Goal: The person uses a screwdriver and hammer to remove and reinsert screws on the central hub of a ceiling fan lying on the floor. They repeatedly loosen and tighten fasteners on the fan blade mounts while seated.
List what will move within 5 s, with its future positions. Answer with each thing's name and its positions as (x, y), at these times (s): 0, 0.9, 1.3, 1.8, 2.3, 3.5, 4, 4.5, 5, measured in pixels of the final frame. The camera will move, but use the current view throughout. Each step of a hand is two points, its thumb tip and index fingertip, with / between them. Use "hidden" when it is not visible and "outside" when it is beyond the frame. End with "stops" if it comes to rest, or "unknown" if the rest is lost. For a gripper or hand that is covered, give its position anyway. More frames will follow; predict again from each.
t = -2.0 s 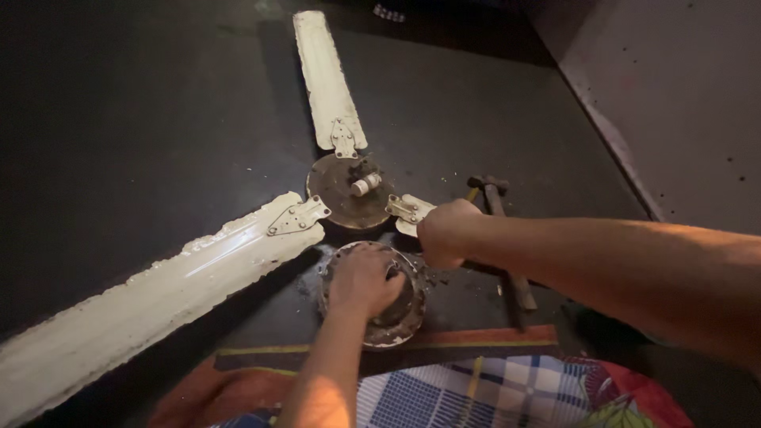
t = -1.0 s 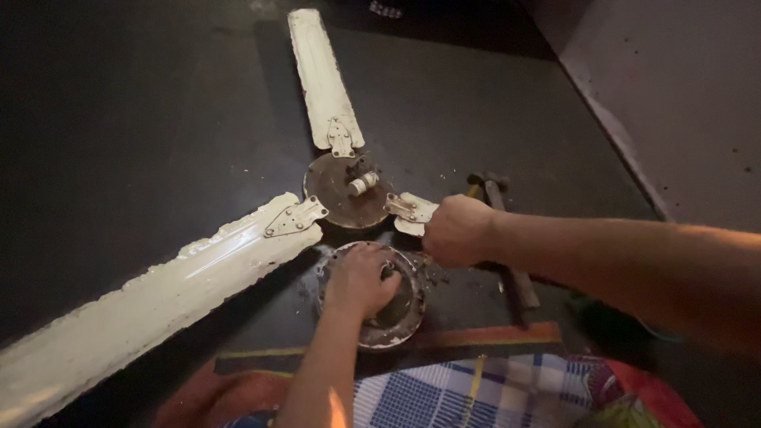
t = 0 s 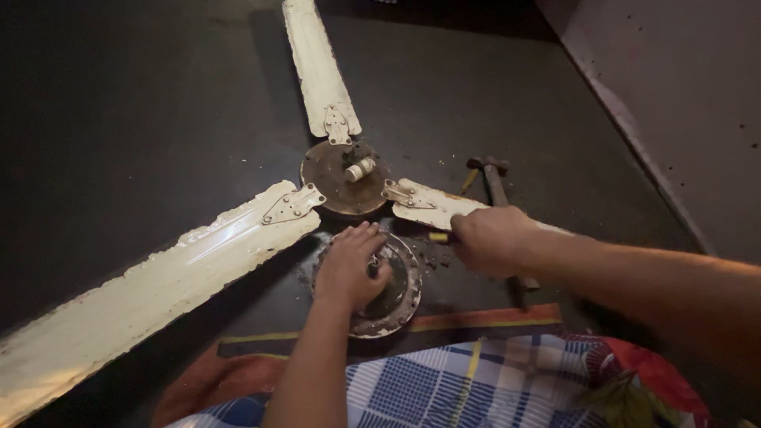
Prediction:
yellow and blue screwdriver: (440, 238) (406, 258) (447, 221) (436, 255) (432, 258) (428, 251) (428, 246) (433, 252) (438, 258)
right hand: (459, 246)/(471, 239) (423, 273)/(425, 264) (448, 239)/(453, 237) (457, 269)/(450, 251) (443, 253)/(448, 251) (444, 250)/(469, 243) (441, 251)/(453, 241) (414, 260)/(419, 257) (453, 269)/(461, 257)

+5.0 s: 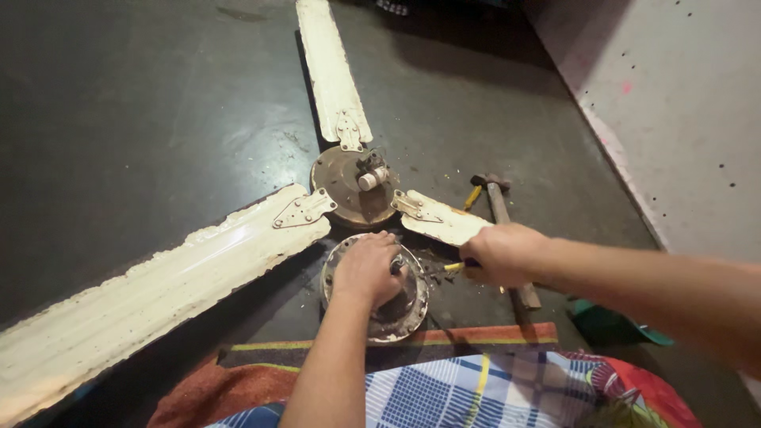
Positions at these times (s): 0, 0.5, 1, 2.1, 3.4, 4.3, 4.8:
yellow and blue screwdriver: (454, 266) (461, 274) (457, 295) (454, 277) hidden (448, 283) (445, 280)
left hand: (405, 269)/(395, 244) (398, 269)/(391, 242) (399, 265)/(370, 236) stops
right hand: (469, 277)/(476, 266) (484, 293)/(486, 278) (484, 309)/(484, 298) (470, 281)/(470, 278) (469, 310)/(463, 304) (463, 286)/(471, 278) (467, 280)/(470, 271)

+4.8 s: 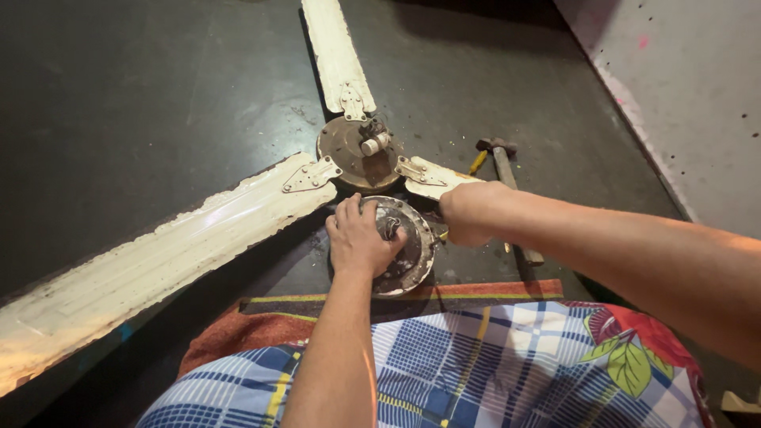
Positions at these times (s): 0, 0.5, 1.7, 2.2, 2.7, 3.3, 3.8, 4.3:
left hand: (401, 233)/(369, 201) (411, 247)/(386, 206) (403, 235)/(374, 205) (403, 235)/(374, 205) (404, 234)/(375, 202) (404, 235)/(374, 202) (403, 235)/(374, 204) (409, 228)/(367, 186)
right hand: (464, 233)/(468, 227) (474, 249)/(463, 246) (468, 238)/(468, 231) (470, 239)/(466, 236) (453, 248)/(455, 229) (451, 245)/(470, 236) (444, 240)/(444, 238) (459, 234)/(472, 233)

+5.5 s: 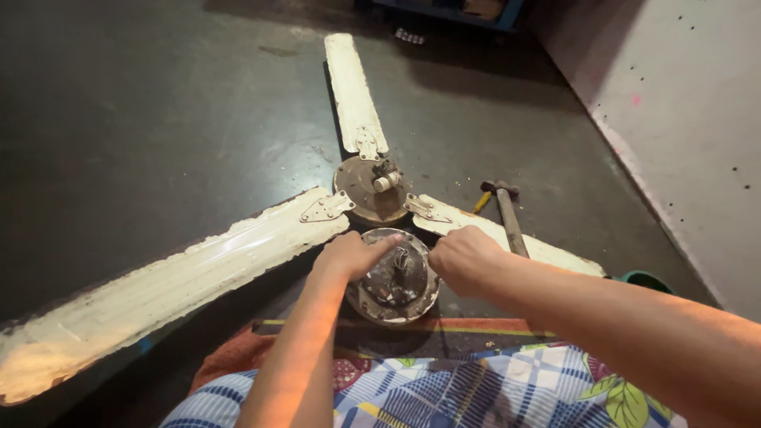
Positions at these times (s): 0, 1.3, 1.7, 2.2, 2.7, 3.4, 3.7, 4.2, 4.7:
yellow and blue screwdriver: hidden (439, 274) (445, 274) hidden hidden (438, 284) (446, 276) (451, 254) (431, 261)
left hand: (400, 239)/(362, 254) (399, 250)/(359, 256) (367, 213)/(348, 236) (361, 206)/(351, 237) stops
right hand: (456, 271)/(458, 274) (457, 269)/(466, 269) (456, 270)/(474, 282) (453, 279)/(457, 277) (443, 268)/(432, 263) (458, 276)/(454, 273) (463, 280)/(463, 270) (469, 259)/(480, 256) (439, 287)/(436, 279)

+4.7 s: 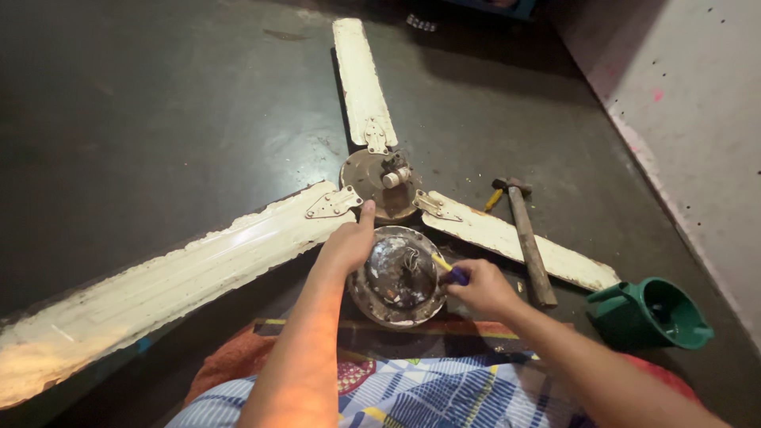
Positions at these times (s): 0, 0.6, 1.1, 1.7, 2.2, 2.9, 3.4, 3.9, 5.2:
yellow and blue screwdriver: (442, 263) (479, 244) (477, 263) (469, 303) (455, 307) (452, 308) (452, 307) (446, 308) (457, 307)
left hand: (368, 203)/(359, 235) (381, 226)/(358, 248) (386, 236)/(361, 250) (384, 257)/(357, 256) (421, 261)/(373, 253) (419, 262)/(373, 255) (418, 263)/(371, 258) (417, 264)/(370, 263) (373, 239)/(361, 247)
right hand: (450, 290)/(446, 281) (471, 266)/(468, 263) (498, 269)/(490, 267) (490, 307)/(485, 293) (472, 306)/(478, 304) (461, 298)/(483, 316) (461, 297)/(480, 310) (461, 301)/(474, 313) (470, 294)/(483, 306)

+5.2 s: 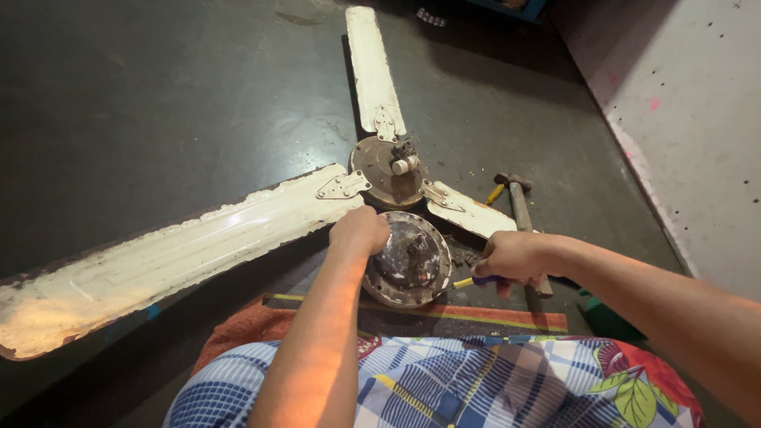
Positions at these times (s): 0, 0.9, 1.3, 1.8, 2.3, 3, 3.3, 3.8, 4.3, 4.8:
yellow and blue screwdriver: (464, 283) hidden hidden hidden (455, 283) (456, 278) (456, 276) (447, 289) (455, 276) (451, 286)
left hand: (385, 216)/(371, 224) (444, 244)/(389, 215) (431, 233)/(386, 237) (435, 230)/(388, 237) (437, 235)/(387, 232) (438, 236)/(393, 230) (436, 233)/(393, 233) (433, 236)/(393, 231) (435, 228)/(393, 226) (432, 235)/(394, 229)
right hand: (477, 270)/(488, 283) (447, 301)/(438, 293) (477, 285)/(466, 282) (500, 276)/(496, 278) (466, 290)/(485, 288) (469, 280)/(473, 285) (474, 282)/(481, 279) (490, 301)/(484, 299) (457, 265)/(467, 273) (489, 304)/(491, 302)

